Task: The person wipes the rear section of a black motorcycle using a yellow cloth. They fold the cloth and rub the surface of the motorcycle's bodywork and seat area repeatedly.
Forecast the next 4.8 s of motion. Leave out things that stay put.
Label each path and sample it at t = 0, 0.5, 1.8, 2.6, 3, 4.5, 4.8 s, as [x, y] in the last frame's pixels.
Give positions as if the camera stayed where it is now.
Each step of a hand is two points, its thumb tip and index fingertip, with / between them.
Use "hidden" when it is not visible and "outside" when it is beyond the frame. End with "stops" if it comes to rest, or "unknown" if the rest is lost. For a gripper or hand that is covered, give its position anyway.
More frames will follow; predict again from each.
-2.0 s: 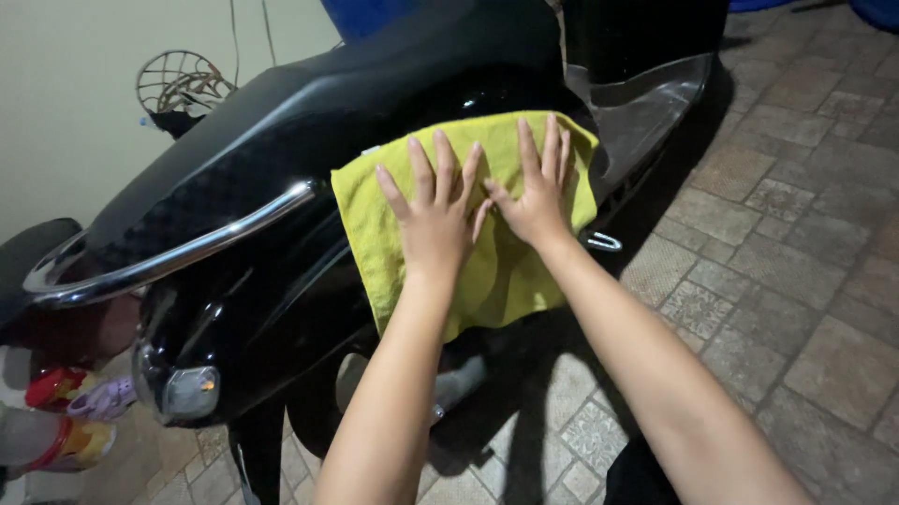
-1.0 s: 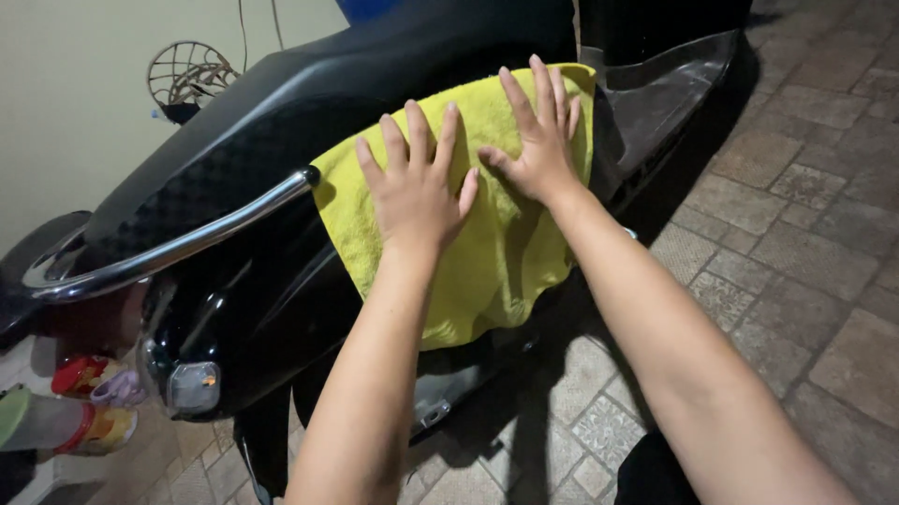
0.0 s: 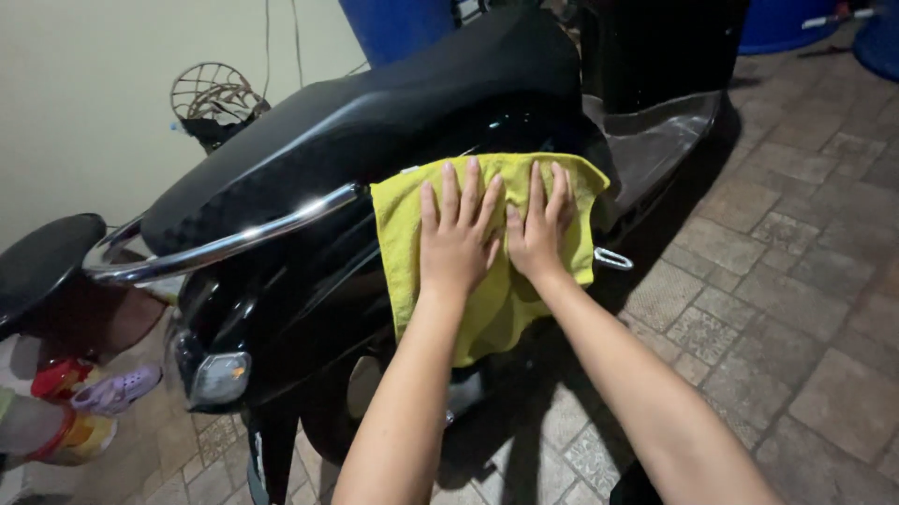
yellow cloth: [486, 250] [467, 233] [469, 261] [472, 204] [484, 210] [467, 203] [477, 199]
left hand: [501, 234]/[502, 177] [479, 212]/[458, 153] [477, 249]/[475, 194] [486, 176]/[464, 124] [504, 185]/[490, 136] [480, 179]/[452, 121] [499, 176]/[475, 120]
right hand: [510, 207]/[533, 166] [483, 191]/[493, 143] [486, 224]/[508, 176] [484, 149]/[497, 109] [508, 162]/[527, 122] [482, 154]/[498, 110] [500, 150]/[517, 113]

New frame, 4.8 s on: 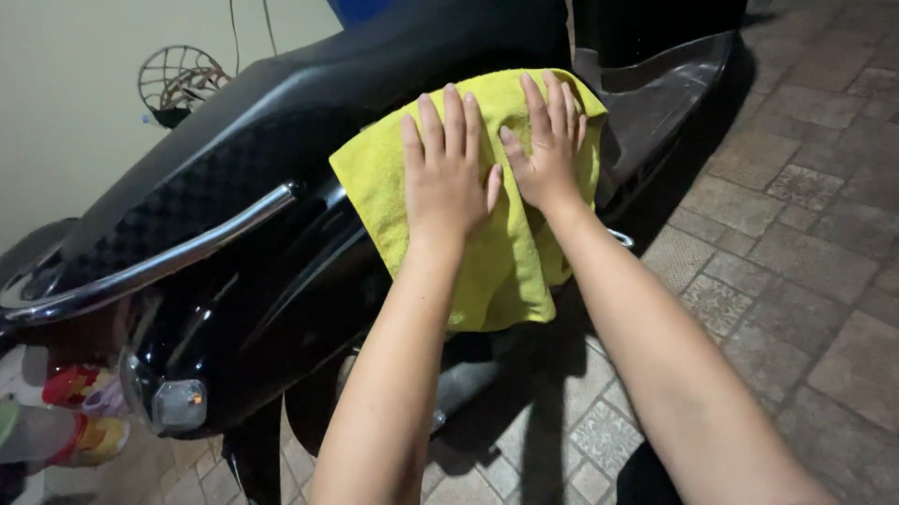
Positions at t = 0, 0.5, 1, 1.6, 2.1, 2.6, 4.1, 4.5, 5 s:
yellow cloth: [478, 196] [473, 259] [444, 247] [458, 197] [476, 218] [444, 262] [470, 225] [451, 263] [439, 220]
left hand: [503, 167]/[469, 95] [480, 252]/[480, 186] [457, 223]/[425, 148] [472, 164]/[433, 95] [490, 194]/[472, 126] [455, 249]/[439, 183] [484, 206]/[476, 140] [459, 261]/[441, 193] [447, 209]/[413, 133]
right hand: [503, 131]/[523, 80] [502, 208]/[535, 152] [459, 177]/[481, 117] [472, 116]/[489, 67] [501, 151]/[526, 98] [462, 212]/[492, 149] [499, 166]/[523, 116] [472, 223]/[495, 158] [451, 179]/[469, 99]

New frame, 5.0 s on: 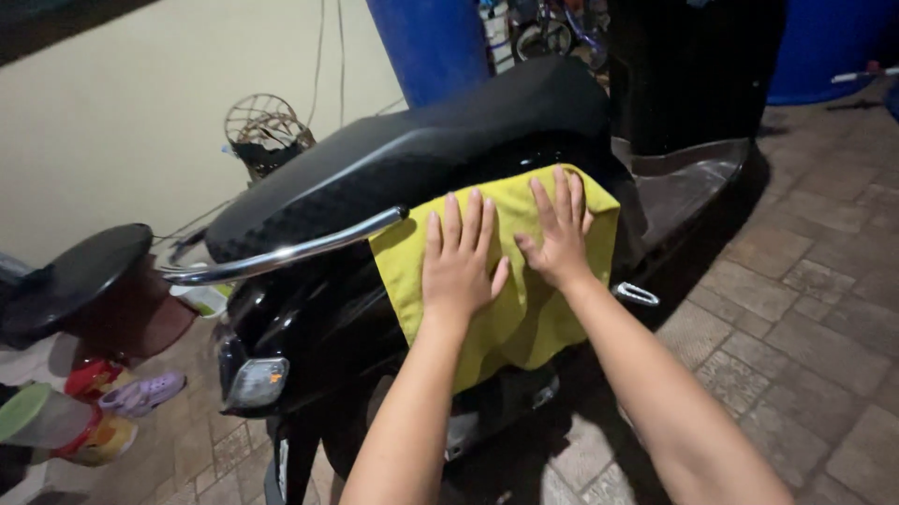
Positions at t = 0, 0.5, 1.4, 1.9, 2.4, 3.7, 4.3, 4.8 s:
yellow cloth: [499, 271] [514, 243] [478, 303] [392, 339] [348, 355] [332, 303] [302, 313] [281, 312]
left hand: [507, 262]/[491, 202] [533, 218]/[531, 170] [477, 290]/[484, 249] [375, 323]/[363, 281] [324, 347]/[303, 309] [184, 277]/[192, 258] [241, 260]/[229, 241] [229, 271]/[199, 244]
right hand: [512, 239]/[532, 181] [536, 209]/[551, 159] [496, 268]/[522, 216] [388, 299]/[401, 241] [336, 331]/[333, 269] [356, 188]/[338, 170] [307, 276]/[242, 241] [282, 253]/[258, 224]

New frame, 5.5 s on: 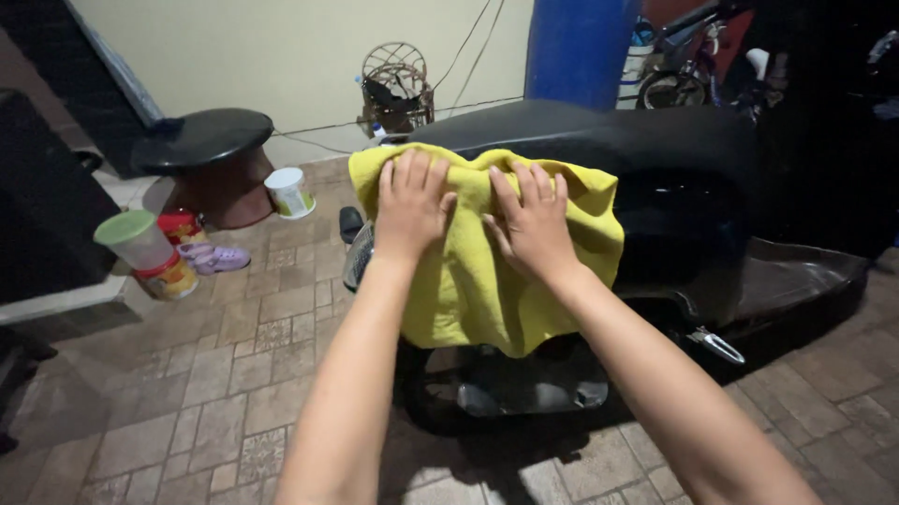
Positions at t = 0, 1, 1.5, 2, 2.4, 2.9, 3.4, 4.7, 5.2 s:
yellow cloth: [489, 247] [522, 242] [449, 245] [497, 248] [517, 248] [483, 241] [465, 244] [517, 305] [520, 314]
left hand: [460, 193]/[447, 161] [518, 228]/[510, 177] [428, 195]/[405, 151] [501, 223]/[468, 170] [526, 238]/[507, 185] [480, 215]/[467, 166] [448, 213]/[432, 159] [507, 298]/[490, 251] [486, 299]/[479, 262]
right hand: [485, 218]/[494, 172] [527, 228]/[543, 175] [440, 226]/[440, 171] [502, 234]/[505, 181] [519, 238]/[522, 185] [476, 228]/[484, 171] [461, 230]/[449, 169] [530, 306]/[543, 262] [547, 282]/[562, 256]

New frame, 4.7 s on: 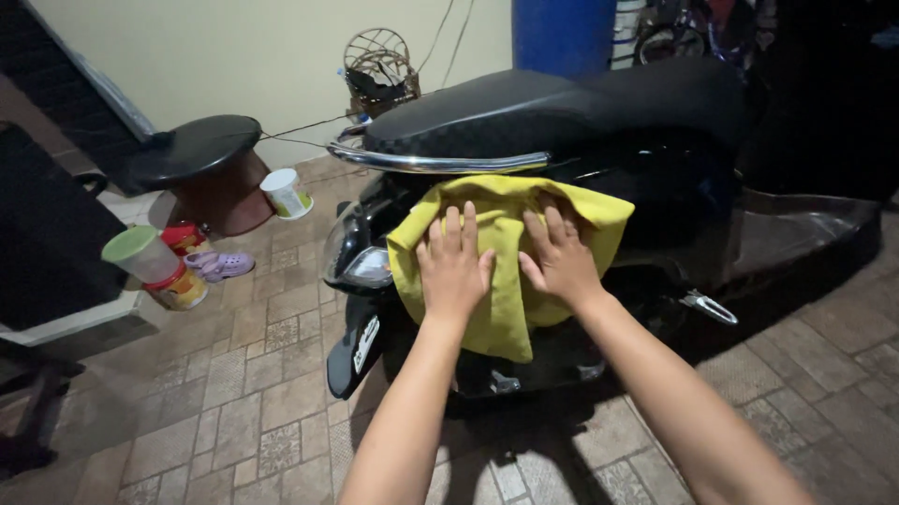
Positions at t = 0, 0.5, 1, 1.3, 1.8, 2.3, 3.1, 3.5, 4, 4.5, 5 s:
yellow cloth: [506, 258] [508, 267] [523, 249] [553, 235] [589, 237] [579, 253] [626, 227] [627, 244] [631, 232] [649, 236] [620, 254]
left hand: [495, 252]/[471, 207] [473, 255]/[461, 219] [515, 235]/[485, 195] [556, 222]/[532, 183] [599, 221]/[611, 181] [597, 237]/[602, 196] [667, 201]/[672, 156] [674, 223]/[690, 185] [676, 195]/[688, 162] [705, 209]/[718, 173] [648, 255]/[683, 209]
right hand: [520, 258]/[528, 212] [531, 231]/[545, 203] [547, 212]/[558, 173] [584, 199]/[593, 159] [629, 215]/[646, 173] [608, 237]/[639, 192] [669, 193]/[701, 156] [667, 220]/[703, 190] [666, 200]/[699, 164] [697, 212]/[727, 186] [654, 245]/[697, 221]

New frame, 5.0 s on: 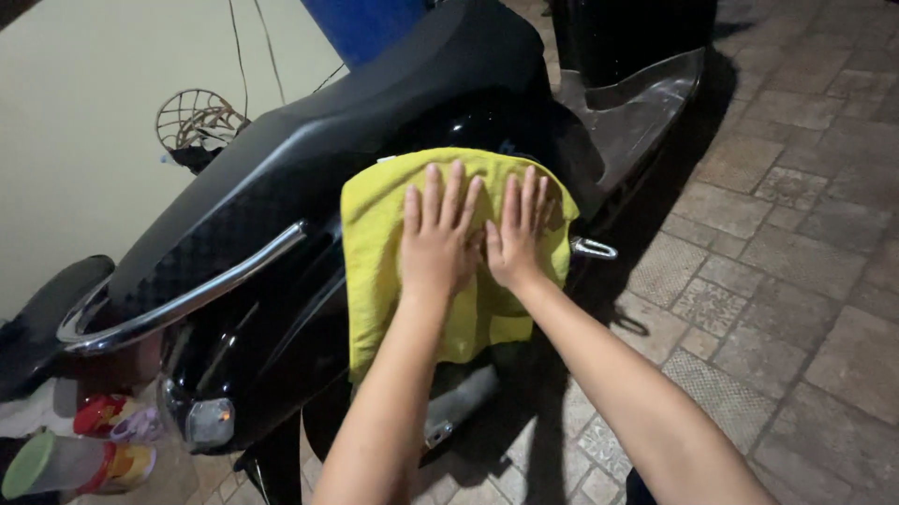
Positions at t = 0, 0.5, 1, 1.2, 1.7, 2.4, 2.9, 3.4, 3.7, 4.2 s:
yellow cloth: [452, 252] [439, 227] [459, 218] [462, 226] [444, 291] [332, 383] [315, 358] [351, 329] [369, 327] [340, 369]
left hand: [480, 239]/[480, 181] [459, 187]/[437, 134] [493, 175]/[473, 126] [497, 199]/[487, 146] [461, 270]/[463, 226] [331, 380]/[285, 347] [299, 355]/[236, 325] [346, 305]/[290, 273] [381, 304]/[331, 272] [341, 358]/[296, 326]
right hand: [488, 220]/[511, 177] [460, 171]/[464, 125] [495, 158]/[497, 117] [504, 174]/[512, 132] [473, 252]/[488, 205] [344, 358]/[327, 305] [311, 331]/[281, 280] [340, 290]/[329, 231] [375, 285]/[365, 225] [355, 336]/[345, 280]

